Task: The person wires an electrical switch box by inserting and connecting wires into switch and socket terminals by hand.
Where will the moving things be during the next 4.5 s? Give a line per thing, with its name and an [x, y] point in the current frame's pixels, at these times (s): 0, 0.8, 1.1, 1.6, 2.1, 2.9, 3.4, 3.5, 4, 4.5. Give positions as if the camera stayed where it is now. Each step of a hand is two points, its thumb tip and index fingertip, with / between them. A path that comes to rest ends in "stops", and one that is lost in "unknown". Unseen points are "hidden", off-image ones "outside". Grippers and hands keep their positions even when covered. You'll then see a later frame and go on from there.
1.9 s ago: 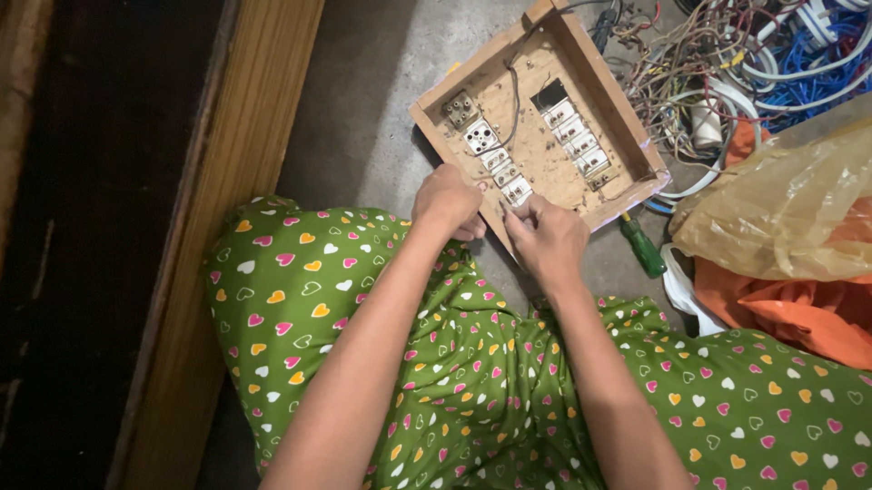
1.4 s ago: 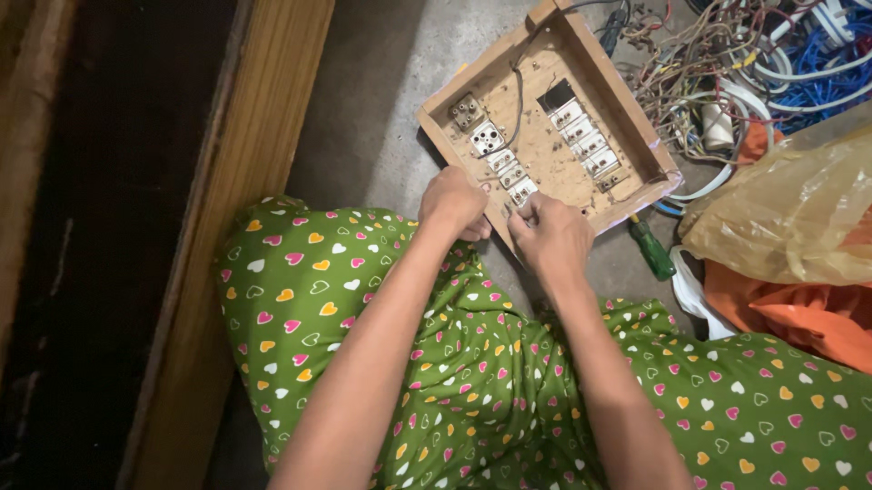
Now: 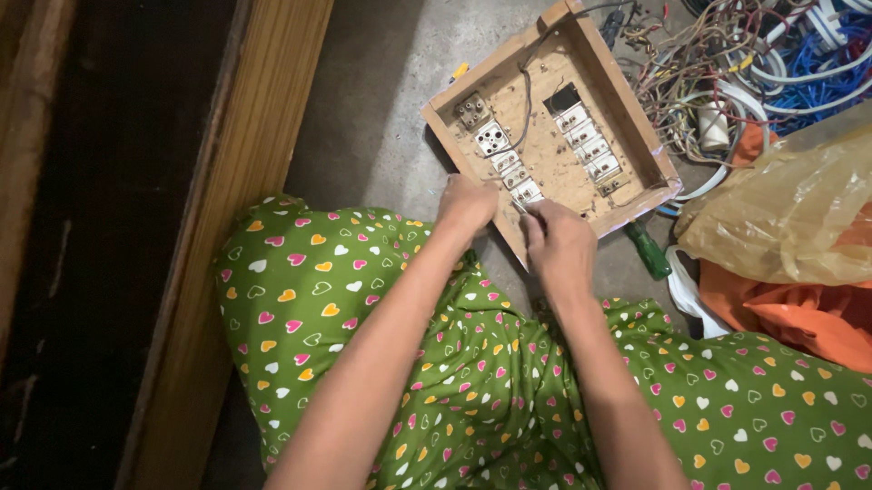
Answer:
left hand: [492, 182]/[483, 184] [488, 176]/[459, 185] [486, 179]/[460, 185] [487, 182]/[460, 186] [489, 179]/[462, 184] [491, 189]/[461, 192] [488, 186]/[464, 192] [489, 185]/[463, 191] [491, 182]/[467, 191] [488, 189]/[460, 190]

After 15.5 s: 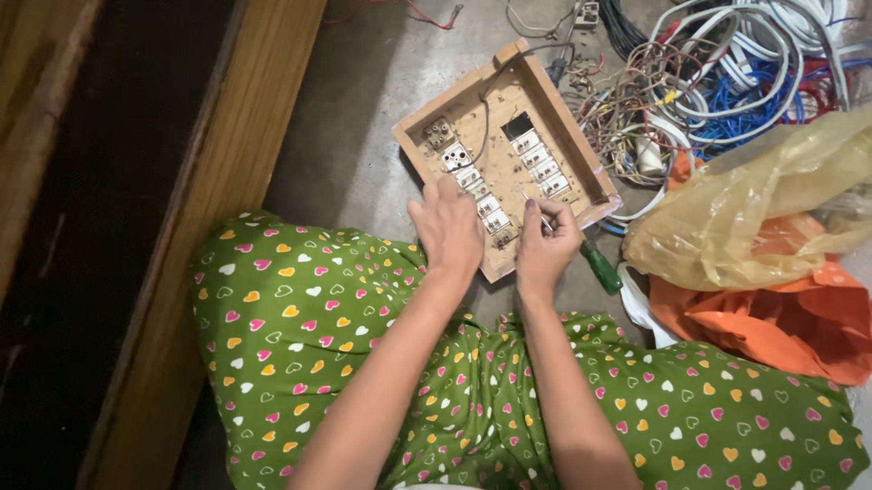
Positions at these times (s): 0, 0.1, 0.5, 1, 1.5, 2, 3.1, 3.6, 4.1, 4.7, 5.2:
short pale wire piece: [542, 219] [543, 220] [541, 219] [539, 216] [536, 217] [536, 214] [541, 217] [521, 220] [494, 236] [485, 239] [487, 239]
left hand: [476, 222]/[471, 215] [475, 221]/[472, 212] [477, 222]/[471, 215] [485, 220]/[468, 210] [477, 213]/[469, 205] [480, 218]/[468, 211] [361, 161]/[324, 137] [430, 195]/[410, 192] [456, 214]/[436, 217] stops
right hand: [532, 202]/[532, 208] [531, 202]/[531, 208] [530, 201]/[530, 207] [529, 202]/[529, 206] [524, 203]/[525, 206] [525, 201]/[525, 205] [529, 204]/[530, 208] [513, 213]/[514, 212] [492, 240]/[494, 235] [484, 243]/[486, 240] [487, 246]/[490, 246]

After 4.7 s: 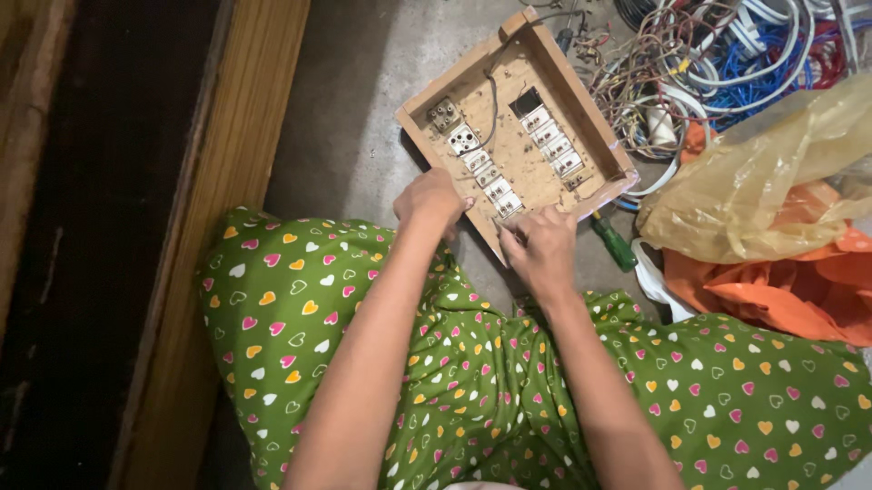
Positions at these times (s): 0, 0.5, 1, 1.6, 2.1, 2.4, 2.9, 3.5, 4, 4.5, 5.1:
right hand: [503, 231]/[505, 227] [505, 233]/[509, 234] [503, 230]/[508, 229] [507, 230]/[513, 230] [506, 230]/[512, 231] [505, 224]/[512, 223] [510, 218]/[515, 215] [516, 215]/[520, 210] [513, 217]/[519, 214] [513, 213]/[518, 212] [507, 226]/[510, 222]

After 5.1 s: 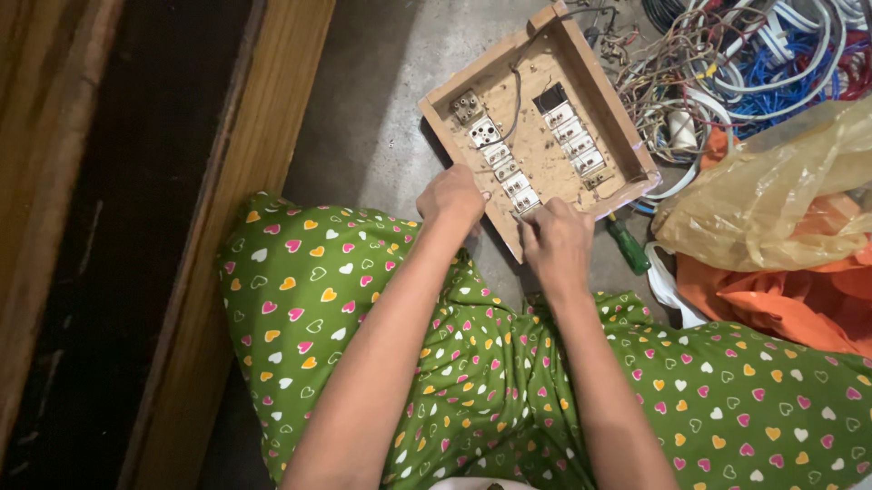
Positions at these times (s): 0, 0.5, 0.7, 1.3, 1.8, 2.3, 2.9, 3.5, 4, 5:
left hand: [485, 194]/[466, 195] [486, 191]/[474, 205] [486, 199]/[468, 197] [487, 195]/[468, 199] [488, 196]/[467, 196] [483, 204]/[480, 219] [490, 195]/[478, 218] [479, 209]/[476, 221] [475, 208]/[476, 219] [480, 212]/[467, 207]

